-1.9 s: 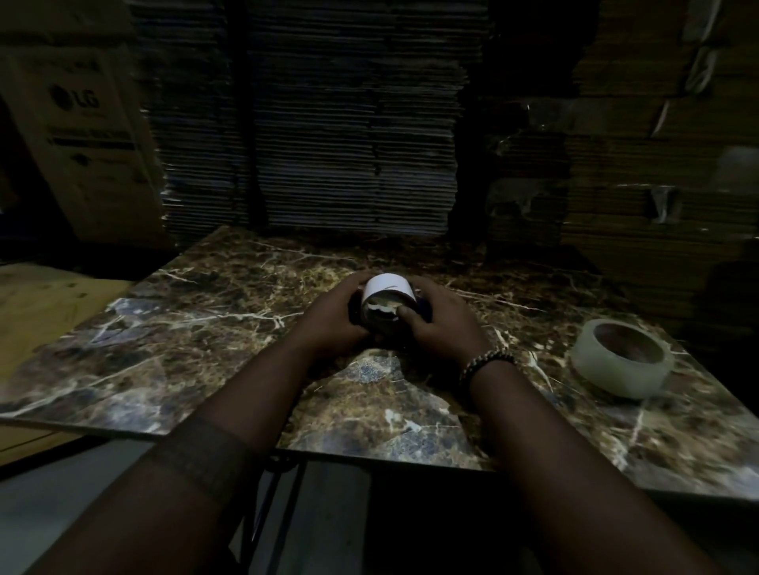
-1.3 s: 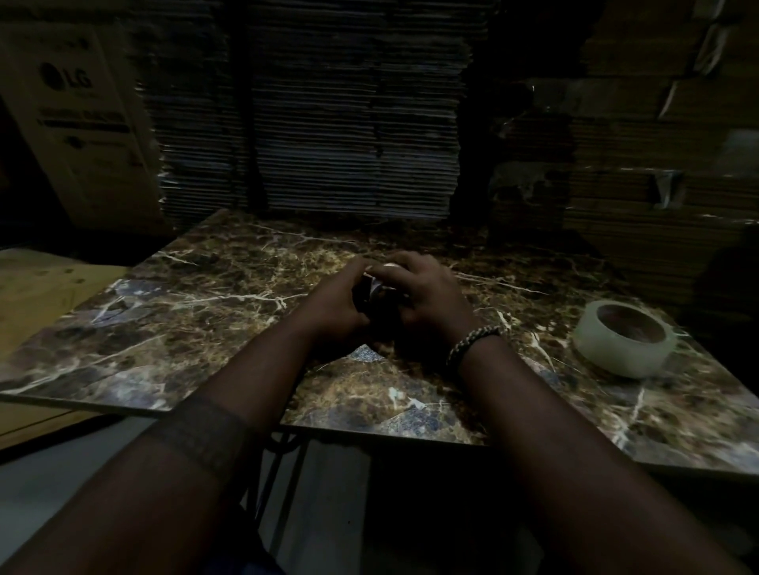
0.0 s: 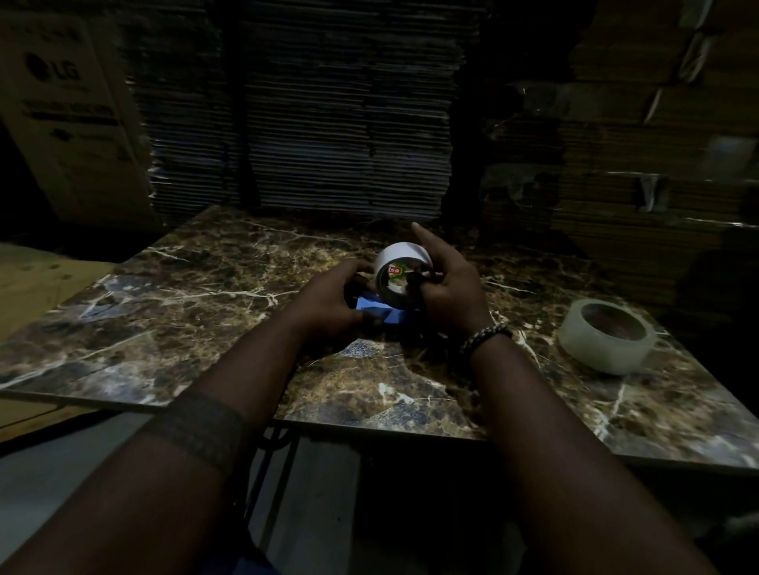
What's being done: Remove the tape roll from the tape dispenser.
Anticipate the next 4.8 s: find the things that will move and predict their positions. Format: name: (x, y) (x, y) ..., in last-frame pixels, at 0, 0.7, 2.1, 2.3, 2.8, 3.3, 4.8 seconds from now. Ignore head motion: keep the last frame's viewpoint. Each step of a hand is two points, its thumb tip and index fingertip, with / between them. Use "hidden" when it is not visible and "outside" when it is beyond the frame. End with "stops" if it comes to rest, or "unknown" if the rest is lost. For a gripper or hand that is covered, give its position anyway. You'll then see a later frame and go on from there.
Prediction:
blue tape dispenser: (382, 307) (389, 308) (400, 309) stops
empty white tape roll: (402, 270) (419, 271) (405, 268) (403, 266) (402, 266) (402, 266) (427, 268)
left hand: (380, 322)/(374, 271) (378, 325)/(374, 271) (378, 320)/(379, 316) (386, 327)/(384, 323) (388, 313)/(381, 312) (379, 302)/(380, 251) (380, 288)/(392, 269)
right hand: (414, 279)/(415, 228) (422, 287)/(426, 261) (429, 299)/(423, 291) (429, 299)/(421, 285) (424, 298)/(416, 274) (400, 275)/(410, 233) (426, 292)/(432, 241)

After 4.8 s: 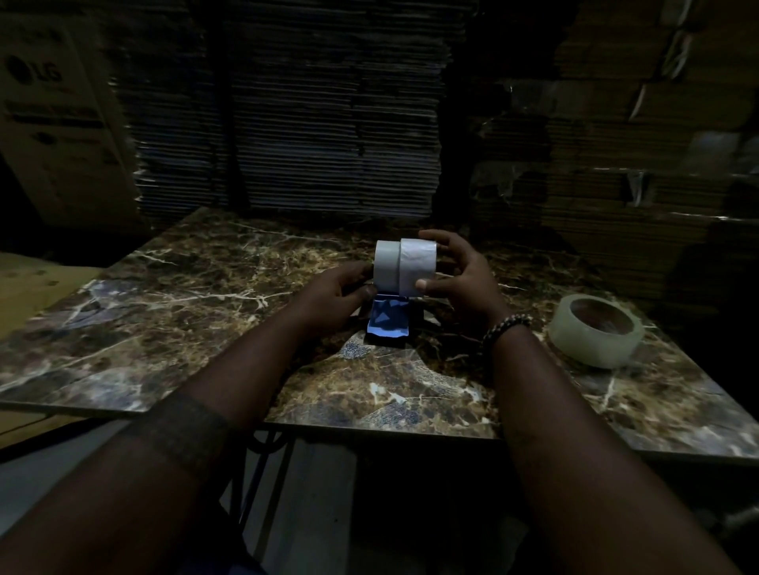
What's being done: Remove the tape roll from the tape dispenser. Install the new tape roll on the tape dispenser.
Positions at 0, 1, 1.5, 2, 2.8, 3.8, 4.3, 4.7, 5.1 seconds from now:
empty white tape roll: (417, 267) (436, 267) (470, 269) (477, 275) hidden (515, 277) stops
full clear tape roll: (595, 331) (595, 331) (595, 331) (595, 331) (595, 331) (593, 323) (588, 313) (496, 264) (425, 250)
left hand: (370, 288)/(382, 268) (369, 288)/(377, 268) (376, 295)/(377, 259) (378, 299)/(370, 241) (440, 296)/(424, 233) (589, 338)/(579, 294) (585, 327)/(577, 280) (484, 248)/(466, 188) (403, 242)/(379, 193)
right hand: (417, 290)/(421, 239) (437, 291)/(438, 244) (475, 275)/(483, 247) (470, 277)/(479, 265) (443, 280)/(461, 235) (583, 345)/(590, 311) (583, 339)/(588, 318) (499, 268)/(512, 259) (429, 255)/(442, 244)

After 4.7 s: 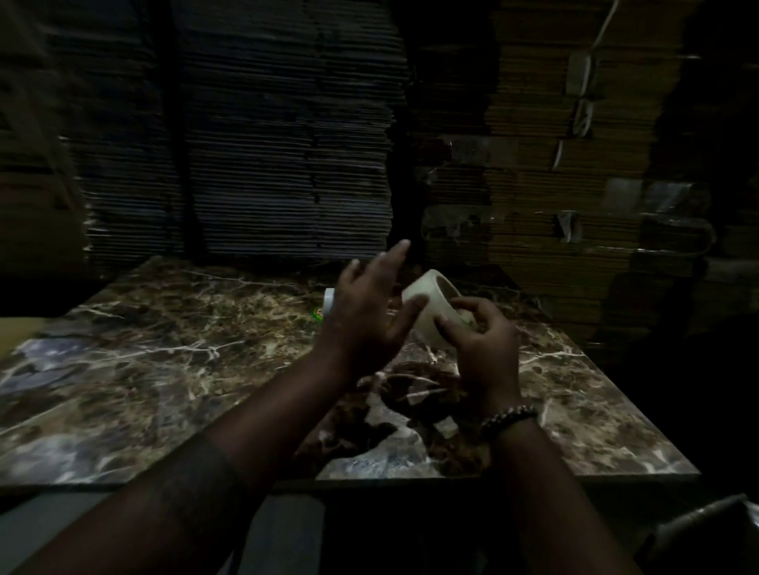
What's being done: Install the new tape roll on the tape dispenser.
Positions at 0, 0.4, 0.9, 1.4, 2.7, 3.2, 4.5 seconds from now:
blue tape dispenser: (328, 306) (328, 306) (328, 306) (328, 306) (328, 306) (328, 306) (340, 353)
full clear tape roll: (434, 308) (371, 296) (373, 304) (369, 296) (392, 307) (394, 315) (374, 313)
left hand: (419, 296)/(401, 243) (347, 292)/(324, 248) (352, 307)/(326, 261) (354, 313)/(340, 269) (365, 339)/(357, 293) (365, 332)/(351, 288) (350, 332)/(338, 283)
right hand: (436, 312)/(447, 303) (374, 301)/(386, 290) (378, 309)/(387, 295) (373, 315)/(398, 280) (424, 279)/(409, 292) (403, 277)/(410, 290) (372, 277)/(395, 278)

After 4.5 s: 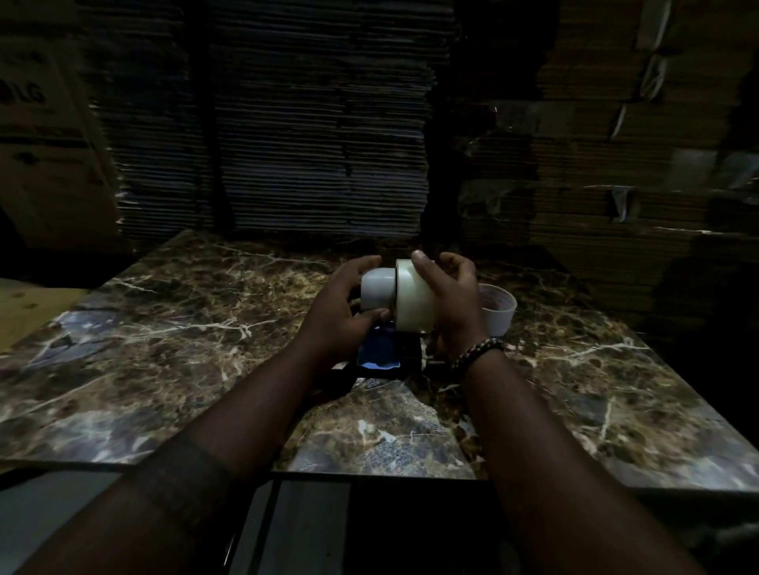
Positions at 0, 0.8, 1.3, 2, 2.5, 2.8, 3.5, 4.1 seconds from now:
full clear tape roll: (414, 295) (412, 298) (406, 296) (410, 290) (407, 296) (403, 297) (386, 295) (383, 293)
left hand: (388, 315)/(376, 261) (383, 325)/(380, 272) (384, 325)/(382, 271) (381, 313)/(374, 264) (387, 332)/(384, 271) (384, 344)/(365, 258) (388, 343)/(362, 253) (397, 329)/(367, 245)
right hand: (415, 255)/(438, 256) (413, 257)/(435, 258) (411, 249)/(431, 254) (416, 249)/(442, 247) (410, 251)/(428, 254) (408, 252)/(426, 255) (389, 251)/(408, 255) (385, 252)/(395, 256)

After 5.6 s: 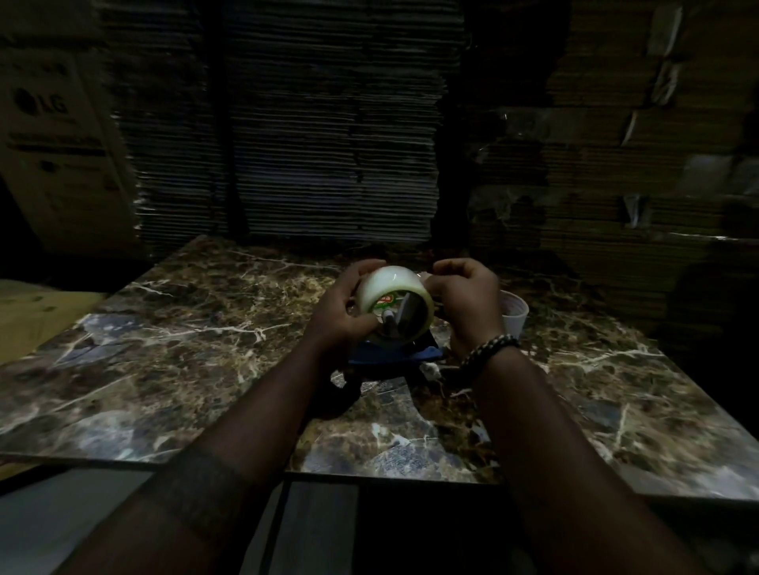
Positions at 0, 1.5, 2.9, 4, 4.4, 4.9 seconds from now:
blue tape dispenser: (395, 350) (363, 357) (377, 360) stops
full clear tape roll: (395, 306) (344, 325) (363, 318) stops
left hand: (384, 317)/(384, 266) (354, 321)/(354, 304) (342, 343)/(352, 299) (344, 343)/(353, 302) stops
right hand: (424, 286)/(431, 270) (329, 280)/(332, 264) (397, 315)/(406, 297) (434, 336)/(436, 333) (449, 342)/(447, 338) (441, 351)/(443, 341)

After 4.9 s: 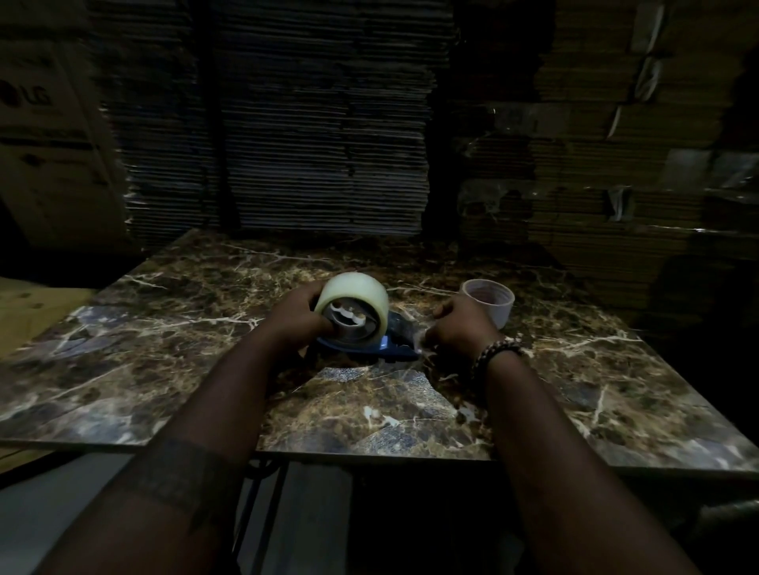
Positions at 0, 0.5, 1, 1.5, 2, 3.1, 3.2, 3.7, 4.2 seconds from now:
blue tape dispenser: (370, 345) (367, 346) (364, 345) (365, 345) (366, 341) (374, 354) (374, 355) (376, 359) (376, 342)
full clear tape roll: (352, 308) (349, 309) (347, 310) (347, 310) (350, 308) (366, 318) (368, 319) (377, 321) (366, 311)
left hand: (335, 334)/(343, 295) (333, 331)/(341, 290) (332, 336)/(340, 294) (322, 334)/(334, 294) (334, 339)/(338, 294) (327, 369)/(345, 320) (333, 371)/(347, 324) (344, 372)/(360, 322) (324, 345)/(328, 319)
right hand: (430, 339)/(432, 329) (425, 326)/(424, 318) (426, 333)/(424, 337) (395, 353)/(401, 314) (401, 352)/(410, 312) (402, 322)/(390, 296) (401, 321)/(388, 295) (395, 319)/(384, 285) (433, 313)/(427, 291)

